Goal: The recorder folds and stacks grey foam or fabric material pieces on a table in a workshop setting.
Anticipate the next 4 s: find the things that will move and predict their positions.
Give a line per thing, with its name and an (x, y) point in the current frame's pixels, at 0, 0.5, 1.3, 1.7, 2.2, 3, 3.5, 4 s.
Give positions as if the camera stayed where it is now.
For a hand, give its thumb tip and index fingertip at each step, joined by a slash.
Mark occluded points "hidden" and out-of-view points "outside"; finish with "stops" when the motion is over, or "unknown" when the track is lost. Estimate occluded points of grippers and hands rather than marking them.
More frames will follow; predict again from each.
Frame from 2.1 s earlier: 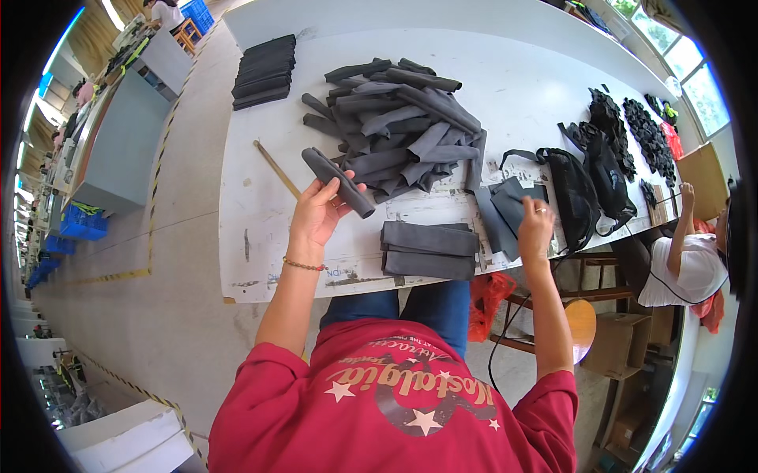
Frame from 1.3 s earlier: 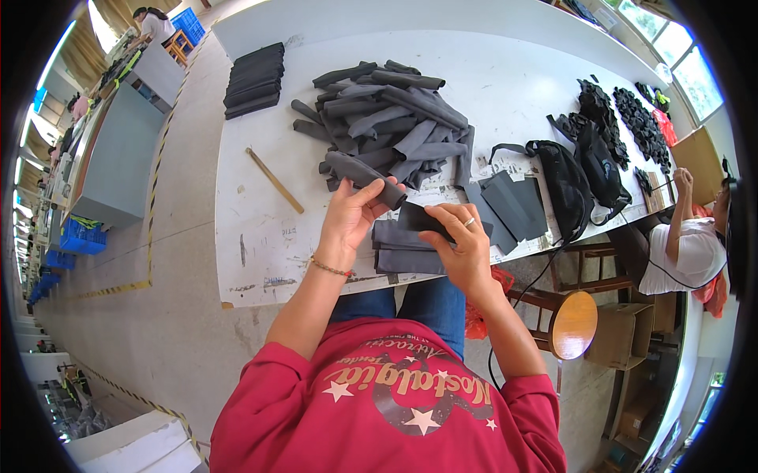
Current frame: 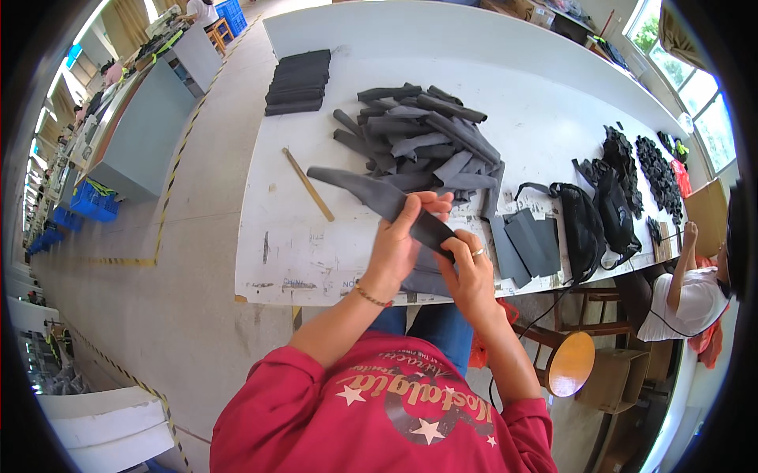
grey fabric sleeve: (379, 196) (397, 199) (395, 206) (402, 208) (435, 222) (442, 284) stops
flat black foam insert: (443, 241) (459, 234) hidden hidden hidden hidden hidden hidden
left hand: (411, 197)/(434, 197) (404, 179)/(425, 174) (421, 200)/(442, 193) (412, 196)/(436, 183) (402, 203)/(412, 190) (413, 271)/(409, 267) (400, 167)/(399, 163) (386, 183)/(383, 184)
right hand: (438, 258)/(448, 242) (458, 249)/(464, 244) (447, 245)/(452, 238) (473, 235)/(474, 231) (475, 239)/(476, 238) (480, 283)/(482, 286) (519, 249)/(528, 246) (513, 247)/(527, 233)

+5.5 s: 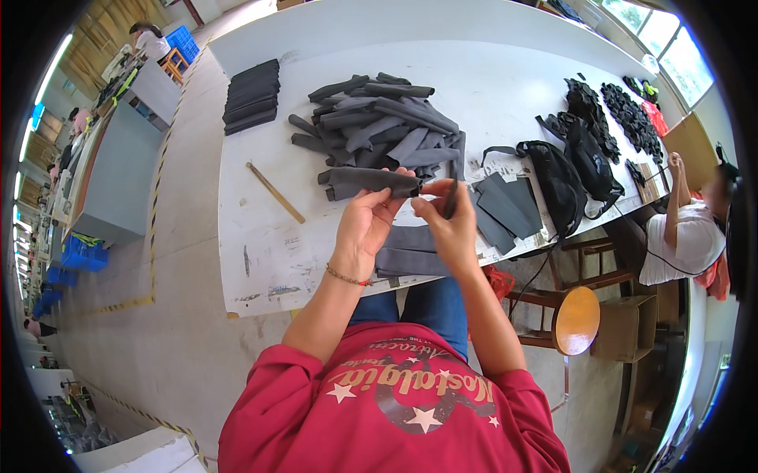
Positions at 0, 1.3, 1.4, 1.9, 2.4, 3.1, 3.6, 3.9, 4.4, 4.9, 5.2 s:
grey fabric sleeve: (371, 181) (360, 181) (363, 183) (364, 183) (368, 184) (316, 171) (337, 189) (329, 184) (340, 184) (351, 180) (343, 186)
flat black foam insert: (451, 199) (447, 207) (444, 206) (444, 206) (446, 200) (404, 211) (396, 222) (405, 215) (421, 210) (416, 210) hidden
left hand: (386, 186)/(390, 170) (361, 174)/(368, 169) (365, 176)/(371, 168) (368, 175)/(372, 166) (374, 178)/(380, 167) (371, 173)/(390, 169) (376, 181)/(394, 181) (369, 179)/(386, 184) (340, 161)/(351, 150) (355, 156)/(367, 154) (368, 175)/(387, 173)
right hand: (418, 202)/(432, 188) (436, 226)/(440, 186) (431, 228)/(432, 187) (433, 222)/(438, 204) (437, 205)/(434, 195) (404, 223)/(407, 200) (391, 221)/(389, 206) (401, 233)/(402, 216) (420, 229)/(424, 221) (420, 228)/(423, 220) (407, 224)/(408, 218)

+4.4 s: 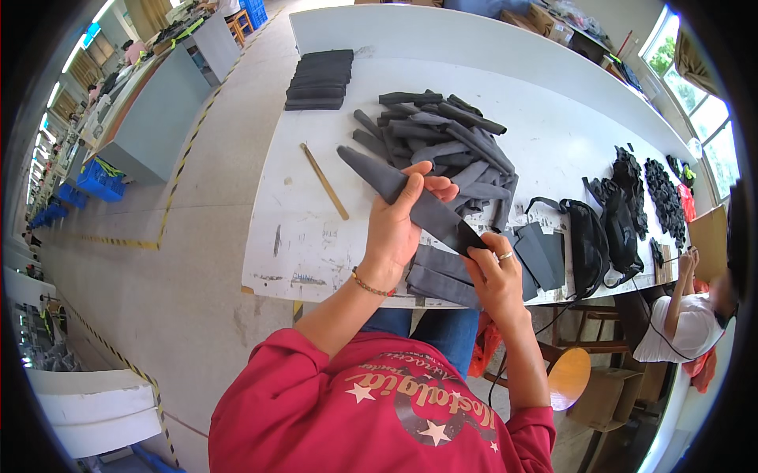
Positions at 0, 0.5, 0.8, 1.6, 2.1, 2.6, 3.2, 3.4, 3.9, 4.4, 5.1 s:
grey fabric sleeve: (406, 196) (418, 195) (406, 199) (401, 202) (397, 198) (400, 204) (404, 208) (400, 198) (434, 209) (457, 240) (453, 265)
left hand: (416, 175)/(426, 166) (431, 174)/(439, 175) (434, 195)/(452, 199) (436, 200)/(451, 214) (408, 175)/(425, 192) (419, 195)/(441, 188) (423, 196)/(450, 188) (405, 180)/(437, 169) (409, 184)/(432, 174) (422, 214)/(423, 214) (414, 202)/(413, 193)
right hand: (466, 259)/(474, 252) (466, 258)/(474, 252) (456, 251)/(460, 246) (451, 252)/(453, 248) (452, 253)/(454, 248) (450, 247)/(452, 243) (450, 245)/(459, 235) (452, 223)/(464, 226) (475, 231)/(478, 229) (498, 245)/(497, 248) (516, 266)/(524, 257)

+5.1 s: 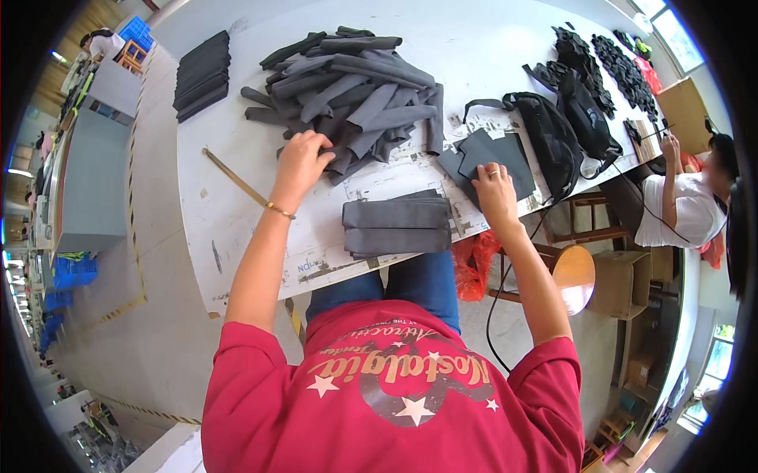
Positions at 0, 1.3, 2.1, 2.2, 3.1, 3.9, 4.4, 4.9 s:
grey fabric sleeve: (324, 140) (322, 162) (327, 162) (327, 161) (292, 167) (308, 165) (306, 173) (303, 167)
flat black foam insert: (483, 166) (413, 192) (430, 183) (431, 182) (369, 190) hidden hidden hidden
left hand: (331, 155)/(326, 147) (323, 155)/(324, 141) (328, 155)/(332, 143) (327, 155)/(333, 140) (319, 152)/(343, 148) (312, 145)/(344, 131) (322, 158)/(351, 143) (320, 152)/(350, 136)
right hand: (474, 182)/(480, 170) (398, 206)/(395, 181) (408, 187)/(406, 169) (409, 186)/(405, 169) (380, 208)/(379, 190) (397, 191)/(399, 188) (389, 197)/(390, 192) (378, 193)/(382, 185)

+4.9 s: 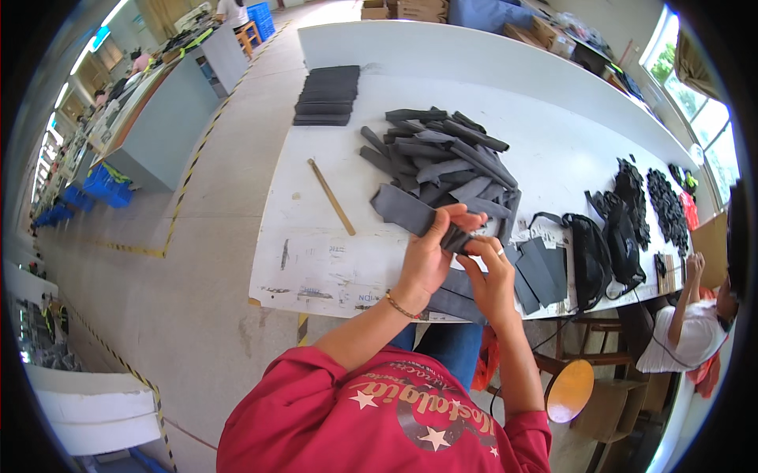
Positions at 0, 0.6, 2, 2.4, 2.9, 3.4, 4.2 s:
grey fabric sleeve: (419, 216) (438, 228) (455, 281) stops
grey fabric sleeve: hidden hidden (469, 184) (437, 194) (429, 205) (439, 211) (439, 210)
flat black foam insert: hidden hidden (525, 271) (545, 254) (489, 262) (499, 263) (508, 260)
left hand: (439, 211)/(462, 208) (434, 209)/(457, 205) (465, 186)/(455, 178) (439, 197)/(442, 194) (436, 203)/(439, 200) (445, 208)/(449, 205) (450, 212)/(451, 208)
right hand: (463, 258)/(469, 253) (485, 249)/(490, 248) (518, 284)/(521, 276) (546, 253)/(552, 247) (479, 274)/(491, 251) (489, 263)/(494, 252) (496, 260)/(500, 247)

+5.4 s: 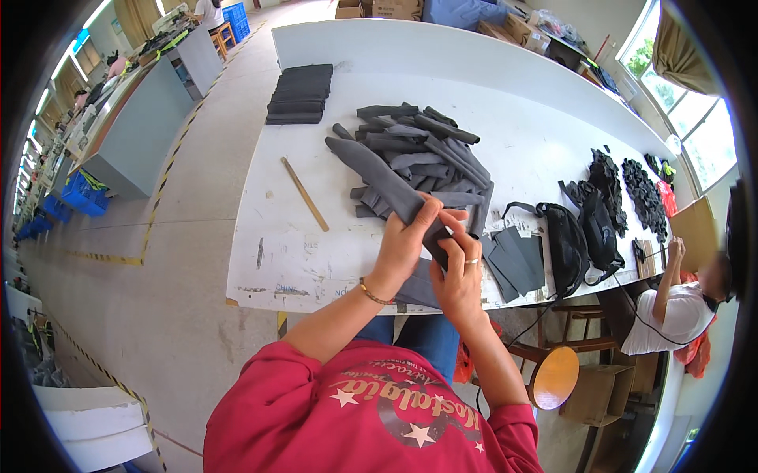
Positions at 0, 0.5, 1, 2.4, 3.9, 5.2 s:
grey fabric sleeve: (381, 180) (372, 196) (384, 204) (389, 217) (425, 239) (435, 272)
left hand: (433, 204)/(443, 206) (424, 210)/(443, 211) (410, 197)/(431, 193) (398, 204)/(419, 197) (386, 211)/(393, 206) (402, 183)/(409, 191)
right hand: (436, 253)/(444, 238) (435, 257)/(443, 242) (450, 259)/(455, 251) (439, 261)/(444, 254) (469, 252)/(464, 253) (511, 266)/(510, 258)

